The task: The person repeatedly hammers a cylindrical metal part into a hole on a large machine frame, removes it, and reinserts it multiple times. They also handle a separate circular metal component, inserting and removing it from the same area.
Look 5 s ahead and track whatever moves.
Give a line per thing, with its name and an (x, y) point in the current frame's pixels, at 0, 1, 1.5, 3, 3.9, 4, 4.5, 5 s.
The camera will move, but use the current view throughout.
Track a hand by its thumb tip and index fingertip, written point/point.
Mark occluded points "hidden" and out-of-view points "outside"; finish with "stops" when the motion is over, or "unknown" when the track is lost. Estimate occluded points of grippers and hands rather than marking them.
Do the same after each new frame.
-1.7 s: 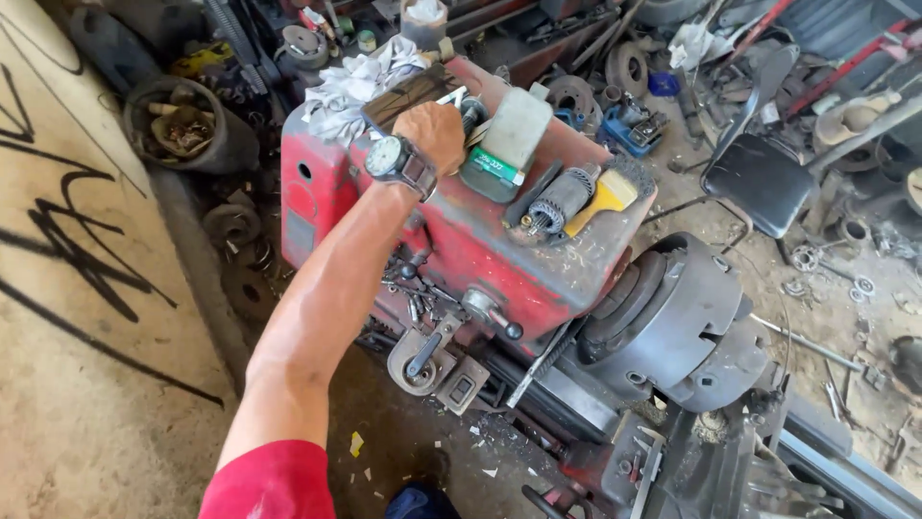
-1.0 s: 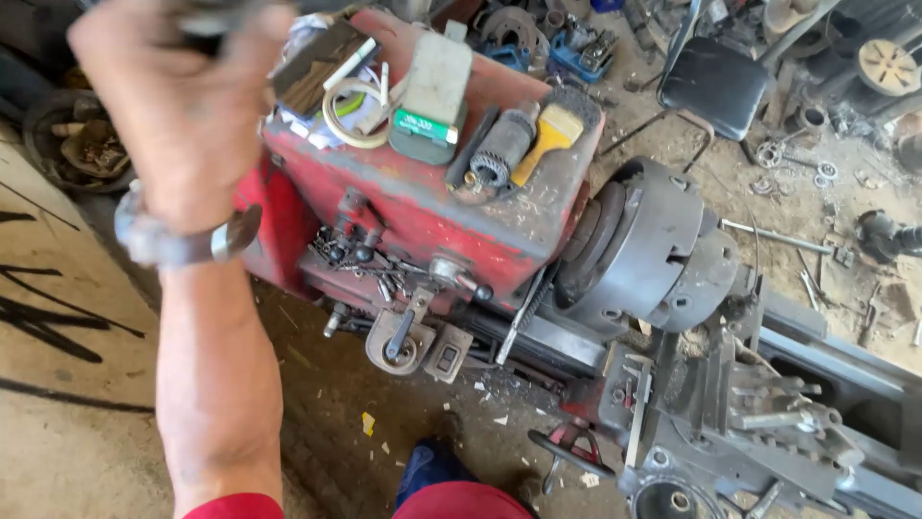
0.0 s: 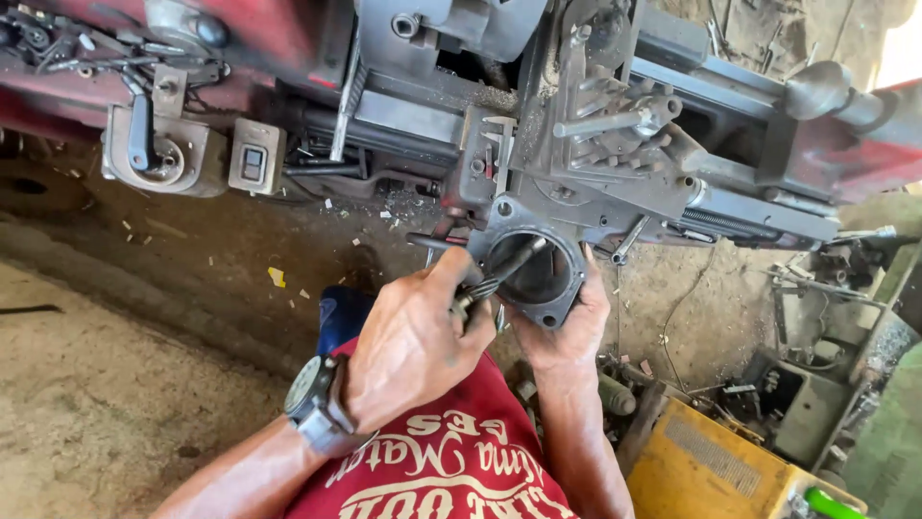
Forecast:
splined metal shaft with disc: (493, 280) (488, 313) (462, 339) (462, 329) (440, 324) (441, 325) (451, 333) (484, 312)
flanged metal housing: (530, 268) (508, 288) (544, 298) (530, 290) (534, 299) (528, 311) (548, 304) (535, 279)
left hand: (482, 309)/(478, 276) (492, 329)/(476, 328) (471, 384)/(438, 312) (474, 368)/(441, 309) (459, 353)/(439, 296) (463, 355)/(445, 294) (449, 361)/(455, 313) (488, 349)/(456, 300)
right hand: (586, 247)/(545, 238) (548, 301)/(539, 238) (534, 356)/(577, 248) (523, 336)/(566, 251) (500, 343)/(588, 275) (484, 360)/(593, 288) (526, 352)/(593, 277) (555, 314)/(569, 252)

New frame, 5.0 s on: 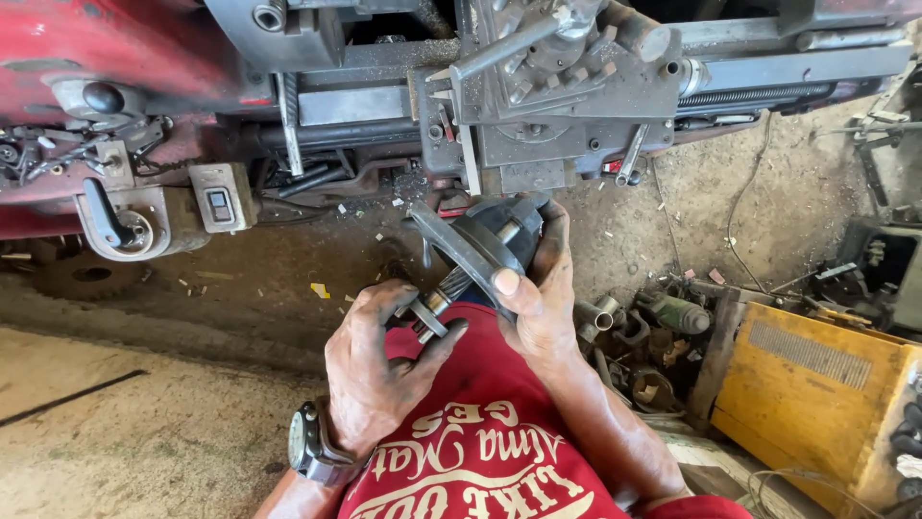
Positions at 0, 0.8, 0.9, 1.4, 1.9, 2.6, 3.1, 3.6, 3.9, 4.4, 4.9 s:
splined metal shaft with disc: (444, 296) (444, 293) (441, 295) (445, 292) (447, 288) (450, 289) (451, 297) (466, 296) (464, 303) (435, 298) (434, 292)
flanged metal housing: (483, 248) (481, 246) (480, 247) (489, 247) (491, 249) (492, 245) (488, 253) (481, 268) (481, 273) (466, 268) (459, 272)
left hand: (463, 330)/(405, 293) (459, 332)/(409, 287) (456, 342)/(407, 275) (440, 314)/(428, 293) (442, 308)/(426, 291) (454, 316)/(422, 281) (460, 325)/(440, 292) (488, 328)/(449, 282) (490, 326)/(450, 283) (452, 318)/(425, 275) (446, 321)/(424, 277)
right hand: (503, 283)/(522, 203) (494, 274)/(515, 207) (492, 274)/(517, 205) (492, 269)/(525, 208) (494, 269)/(522, 214) (496, 267)/(527, 211) (501, 260)/(521, 220) (523, 245)/(525, 225) (523, 244)/(495, 238) (484, 266)/(473, 244) (492, 270)/(497, 250)

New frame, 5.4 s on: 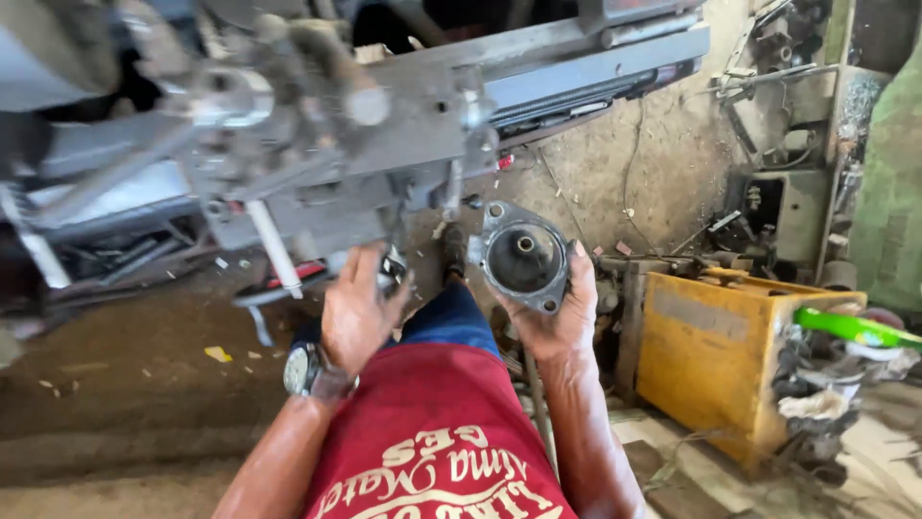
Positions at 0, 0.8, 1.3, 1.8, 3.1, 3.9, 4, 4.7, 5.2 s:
flanged metal housing: (521, 258) (609, 181) (660, 80) (716, 39) (610, 78) (564, 13) (563, 15) (553, 28) (562, 13)
left hand: (409, 278)/(387, 252) (437, 211)/(435, 181) (463, 104)/(447, 95) outside (630, 57)/(583, 62) (531, 1)/(517, 14) (529, 2)/(517, 5) (518, 14)/(514, 23) outside/(518, 0)
right hand: (571, 249)/(541, 242) (666, 149)/(623, 141) (644, 141)/(676, 35) (676, 123)/(666, 19) (633, 45)/(587, 69) outside/(607, 23) outside/(595, 37) (574, 5)/(578, 58) outside/(595, 40)

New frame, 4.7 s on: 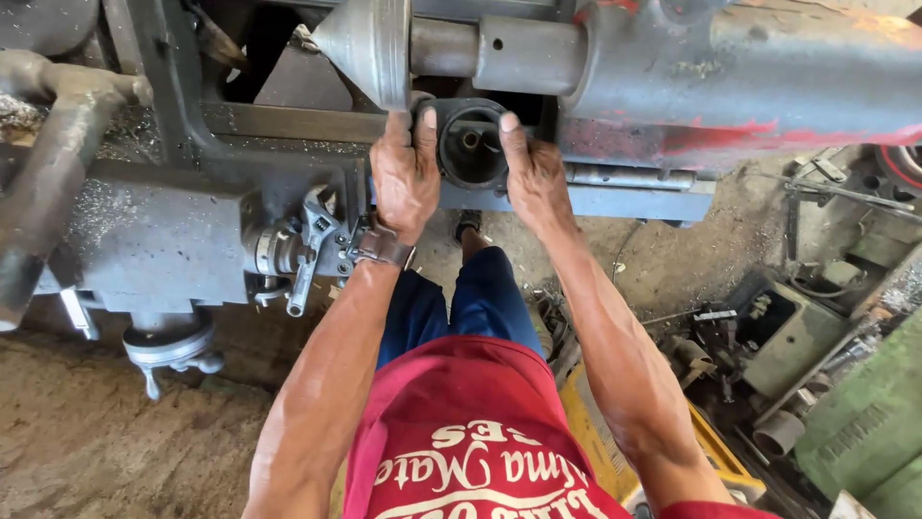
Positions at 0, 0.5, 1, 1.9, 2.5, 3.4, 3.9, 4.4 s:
left hand: (425, 116)/(427, 117) (422, 112)/(419, 106) (423, 121)/(417, 99) (438, 113)/(432, 103) (442, 109)/(438, 105) (438, 107)/(437, 121) (369, 242)/(320, 215) (560, 229)/(535, 200)
right hand: (509, 129)/(506, 182) (511, 129)/(520, 181) (512, 130)/(508, 184) (517, 121)/(517, 160) (517, 122)/(514, 136) (533, 174)/(553, 146) (576, 198)/(600, 168) (650, 207)/(702, 185)

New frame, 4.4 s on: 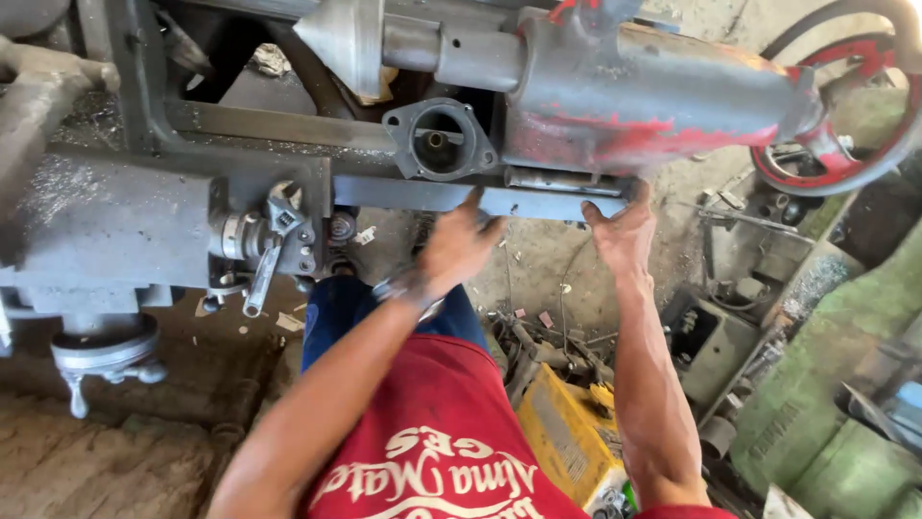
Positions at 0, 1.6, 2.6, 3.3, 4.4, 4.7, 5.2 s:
metal ball-peen hammer: (26, 123) outside (437, 197) (407, 194) (363, 177) (355, 181) (373, 227)
cylindrical steel punch rod: (565, 182) (465, 141) hidden hidden (460, 130) (455, 131) (460, 140)
left hand: (510, 219)/(487, 196) outside (439, 259)/(394, 239) (416, 252)/(375, 239) (396, 236)/(345, 227) (390, 217)/(364, 221) (395, 266)/(360, 253)
right hand: (586, 207)/(627, 187) (437, 156)/(453, 126) (443, 169)/(435, 129) (441, 159)/(425, 179) (436, 155)/(434, 120) (438, 152)/(434, 123) (440, 155)/(439, 127)

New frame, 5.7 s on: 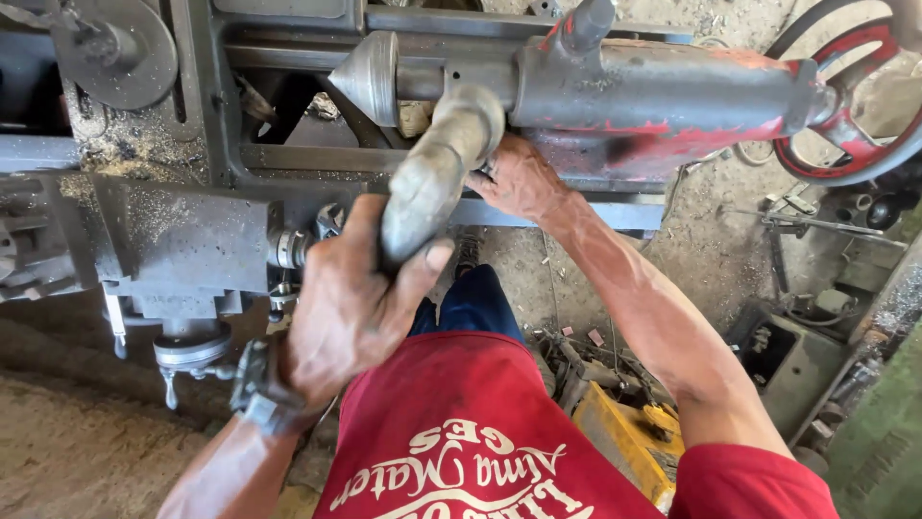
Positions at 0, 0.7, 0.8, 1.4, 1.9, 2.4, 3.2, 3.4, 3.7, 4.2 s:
flanged metal housing: (436, 160) (436, 160) (436, 160) (436, 160) (436, 160) (481, 178) (455, 185) (441, 206) (424, 239) (416, 331)
metal ball-peen hammer: (429, 185) (386, 204) (445, 194) (205, 239) (195, 266) stops
cylindrical steel punch rod: hidden hidden hidden (487, 167) (516, 178) (538, 180) (573, 192) (581, 189) hidden hidden
left hand: (440, 252)/(388, 243) (365, 274)/(350, 285) (463, 241)/(430, 213) (233, 269)/(190, 274) (329, 247)/(294, 231) (471, 188)/(461, 183) (455, 202)/(447, 193) (457, 223)/(449, 205) (445, 249)/(441, 227) (401, 367)/(365, 304)
right hand: (461, 172)/(469, 154) (466, 169)/(458, 173) (474, 158)/(455, 169) (467, 183)/(467, 162) (491, 185)/(493, 167) (549, 184)/(545, 173) (609, 182)/(594, 199) (602, 179)/(587, 205) (551, 186)/(552, 200) (471, 227)/(443, 240)

